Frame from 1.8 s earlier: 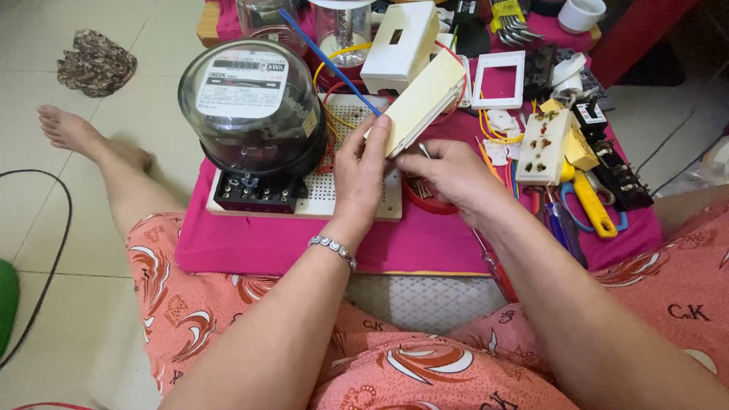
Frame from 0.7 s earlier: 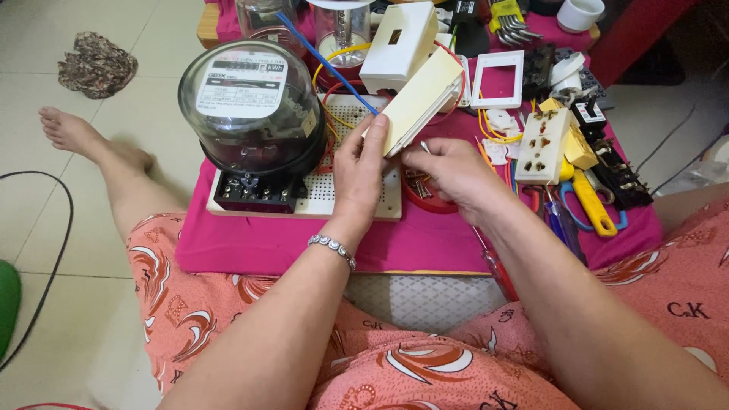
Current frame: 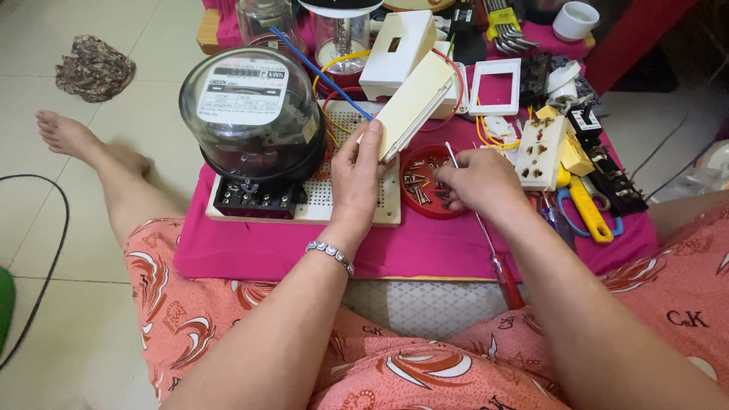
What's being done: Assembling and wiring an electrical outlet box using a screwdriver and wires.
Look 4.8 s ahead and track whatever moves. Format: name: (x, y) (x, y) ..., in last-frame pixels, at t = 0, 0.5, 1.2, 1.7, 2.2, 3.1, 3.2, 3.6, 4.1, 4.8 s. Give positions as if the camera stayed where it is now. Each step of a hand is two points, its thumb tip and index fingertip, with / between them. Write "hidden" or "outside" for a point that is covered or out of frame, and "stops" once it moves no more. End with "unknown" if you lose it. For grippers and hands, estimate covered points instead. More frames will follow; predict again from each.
cream outlet box with blue wires: (415, 106) (415, 106) (412, 112) (432, 126) (475, 130) (434, 110) (421, 109) (408, 107) (401, 115) (398, 122)
red-handled screwdriver: (485, 231) (484, 229) (502, 196) (487, 200) (513, 201) (487, 190) (483, 186) (478, 182) (461, 176) (455, 173)
left hand: (378, 118)/(371, 123) (382, 119)/(372, 123) (353, 116)/(375, 120) (376, 128)/(382, 127) (432, 162)/(417, 139) (443, 140)/(427, 85) (435, 133)/(410, 81) (420, 133)/(404, 59) (432, 115)/(427, 105) (421, 95)/(420, 107)
right hand: (444, 180)/(442, 180) (443, 172)/(439, 165) (473, 139)/(467, 140) (468, 113)/(456, 133) (511, 109)/(497, 140) (457, 131)/(454, 111) (477, 141)/(474, 114) (459, 139)/(449, 123) (445, 141)/(437, 124) (450, 199)/(445, 176)

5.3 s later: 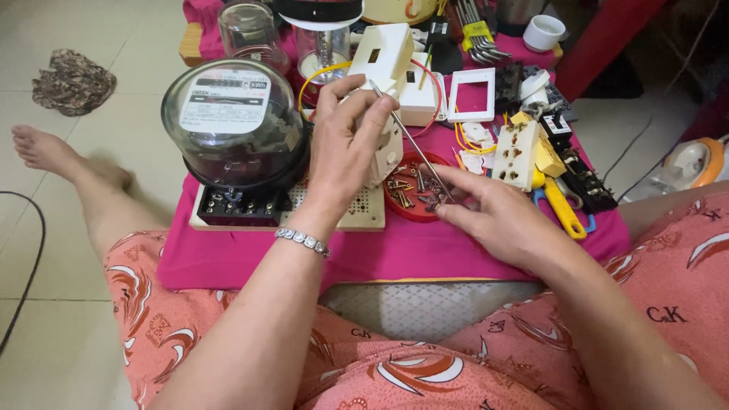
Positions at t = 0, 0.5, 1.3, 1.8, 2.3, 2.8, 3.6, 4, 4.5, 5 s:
red-handled screwdriver: (442, 186) (472, 181) (471, 203) (465, 207) (465, 209) (464, 212) (464, 210) (463, 209) (457, 212) (454, 209)
left hand: (390, 104)/(391, 112) (391, 132)/(373, 77) (376, 124)/(361, 77) (371, 133)/(360, 83) (375, 138)/(362, 82) (375, 143)/(366, 88) stops
right hand: (447, 215)/(432, 173) (478, 202)/(466, 159) (474, 232)/(464, 187) (470, 232)/(456, 194) (474, 233)/(460, 198) (477, 231)/(457, 198) (467, 234)/(452, 188) (486, 225)/(459, 196) (481, 231)/(455, 211) (490, 225)/(461, 216)

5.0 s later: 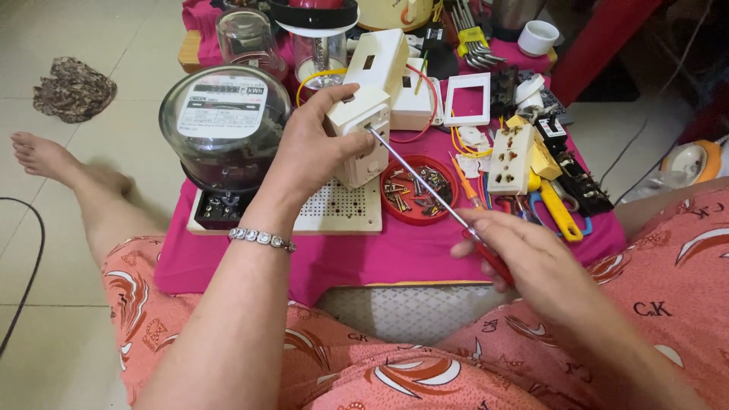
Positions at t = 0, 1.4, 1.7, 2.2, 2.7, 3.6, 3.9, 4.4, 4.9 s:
right hand: (484, 224)/(456, 216) (440, 213)/(437, 220) (435, 203)/(430, 211) (433, 184)/(422, 198) (430, 180)/(421, 186) (417, 179)/(416, 175) (418, 173)/(410, 175) (406, 177)/(411, 174) (409, 162)/(403, 166)

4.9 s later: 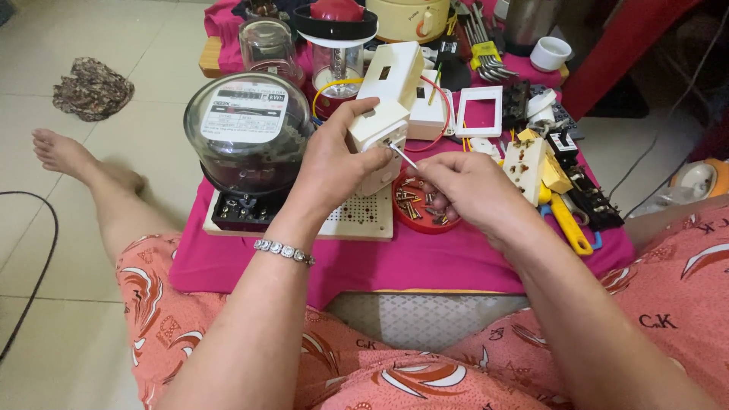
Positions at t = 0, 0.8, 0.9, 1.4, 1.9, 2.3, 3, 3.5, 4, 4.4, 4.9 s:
left hand: (389, 157)/(375, 101) (391, 158)/(376, 101) (391, 157)/(376, 100) (391, 154)/(371, 87) (393, 156)/(377, 97) (387, 160)/(378, 96) (387, 159)/(380, 98) (388, 158)/(380, 98) (391, 162)/(381, 102) (391, 161)/(382, 99) (395, 161)/(386, 103)
right hand: (420, 169)/(414, 173) (416, 176)/(416, 168) (421, 164)/(410, 171) (418, 144)/(403, 151) (431, 164)/(423, 161) (420, 170)/(411, 169) (420, 167)/(406, 171) (414, 171)/(410, 166) (407, 171)/(408, 173) (406, 166)/(407, 166) (413, 150)/(402, 166)

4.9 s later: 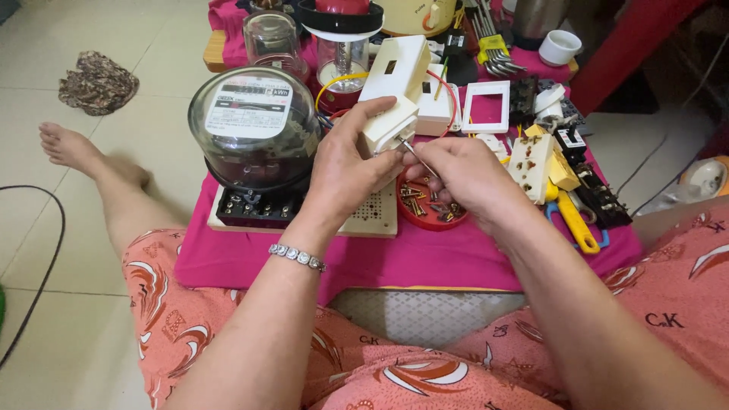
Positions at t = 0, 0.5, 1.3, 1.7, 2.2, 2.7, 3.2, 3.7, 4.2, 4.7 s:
red-handled screwdriver: (469, 212) (477, 209) (460, 205) (458, 207) (456, 207) stops
right hand: (419, 148)/(408, 163) (417, 158)/(422, 153) (393, 147)/(406, 154) (395, 143)/(406, 148) (398, 142)/(406, 153) (408, 139)/(403, 156) (401, 146)/(409, 159) (402, 138)/(404, 152) (405, 141)/(404, 156) (401, 144)/(405, 155)

